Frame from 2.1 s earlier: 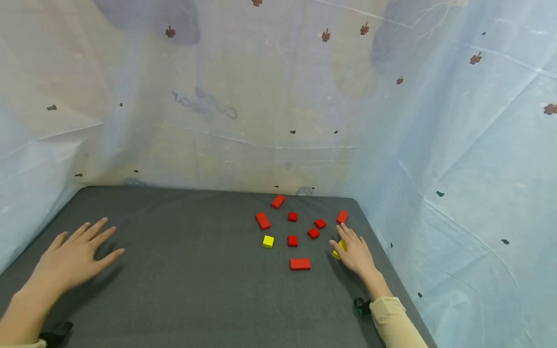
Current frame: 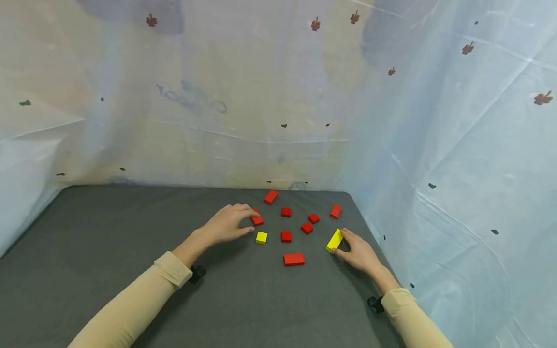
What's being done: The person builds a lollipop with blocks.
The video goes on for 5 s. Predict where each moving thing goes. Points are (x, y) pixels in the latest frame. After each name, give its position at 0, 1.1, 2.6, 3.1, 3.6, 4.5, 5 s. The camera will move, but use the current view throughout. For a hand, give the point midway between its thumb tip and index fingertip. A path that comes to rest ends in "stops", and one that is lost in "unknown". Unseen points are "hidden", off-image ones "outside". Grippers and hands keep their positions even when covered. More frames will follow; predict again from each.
long yellow block: (335, 241) (335, 241) (246, 249) (223, 266) stops
small yellow square block: (261, 238) (262, 237) (225, 220) (215, 226) (218, 232) (225, 246) (225, 246)
left hand: (252, 225) (258, 240) (220, 224) (210, 230) (212, 235) (221, 249) (221, 247)
right hand: (334, 241) (333, 243) (244, 253) (218, 270) (218, 275) (220, 280) unknown

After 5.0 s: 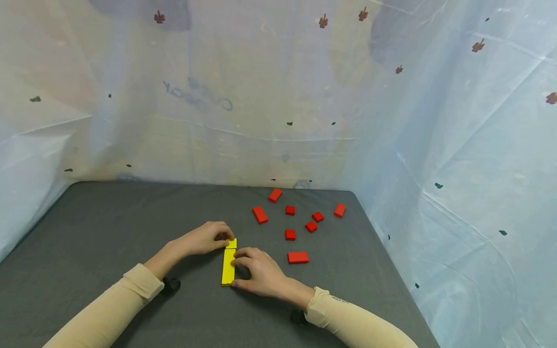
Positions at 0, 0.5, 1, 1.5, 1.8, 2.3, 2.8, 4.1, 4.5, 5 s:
red rectangular block: (298, 257) (298, 257) (298, 257) (298, 257) (298, 257) (298, 257) (296, 256) (243, 229) (233, 232) (230, 235)
left hand: (226, 244) (225, 245) (225, 245) (226, 256) (225, 267) stops

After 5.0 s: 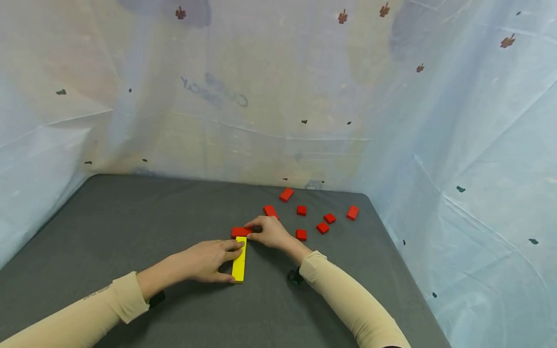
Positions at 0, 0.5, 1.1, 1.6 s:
right hand: (242, 233) (242, 234) (251, 228) (292, 229)

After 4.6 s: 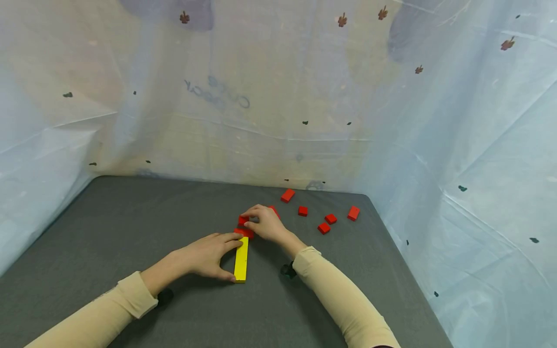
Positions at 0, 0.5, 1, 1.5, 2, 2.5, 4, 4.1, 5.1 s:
small red square block: (325, 228) (325, 228) (325, 228) (325, 228) (325, 228) hidden (325, 228) (325, 228) (304, 217)
right hand: (238, 221) (235, 223) (235, 225) (235, 225) (251, 219) (291, 214) (320, 229) (320, 229) (300, 217)

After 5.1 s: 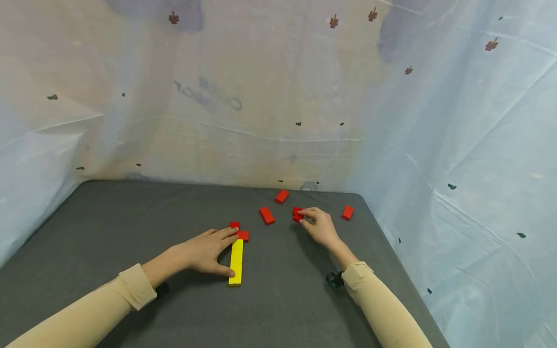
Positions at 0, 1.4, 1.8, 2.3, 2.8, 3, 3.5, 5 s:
small red square block: (298, 217) (249, 224) (245, 226) stops
right hand: (295, 218) (244, 224) (242, 226) (241, 227) (241, 227) (240, 228) (241, 228) (262, 217)

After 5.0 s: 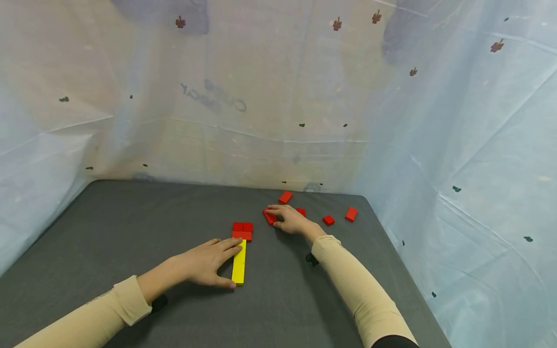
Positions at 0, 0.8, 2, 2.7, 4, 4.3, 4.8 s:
red rectangular block: (270, 217) (268, 218) (232, 216) (228, 222) stops
right hand: (266, 218) (263, 218) (227, 218) (224, 222) (226, 219) (227, 217) (257, 204)

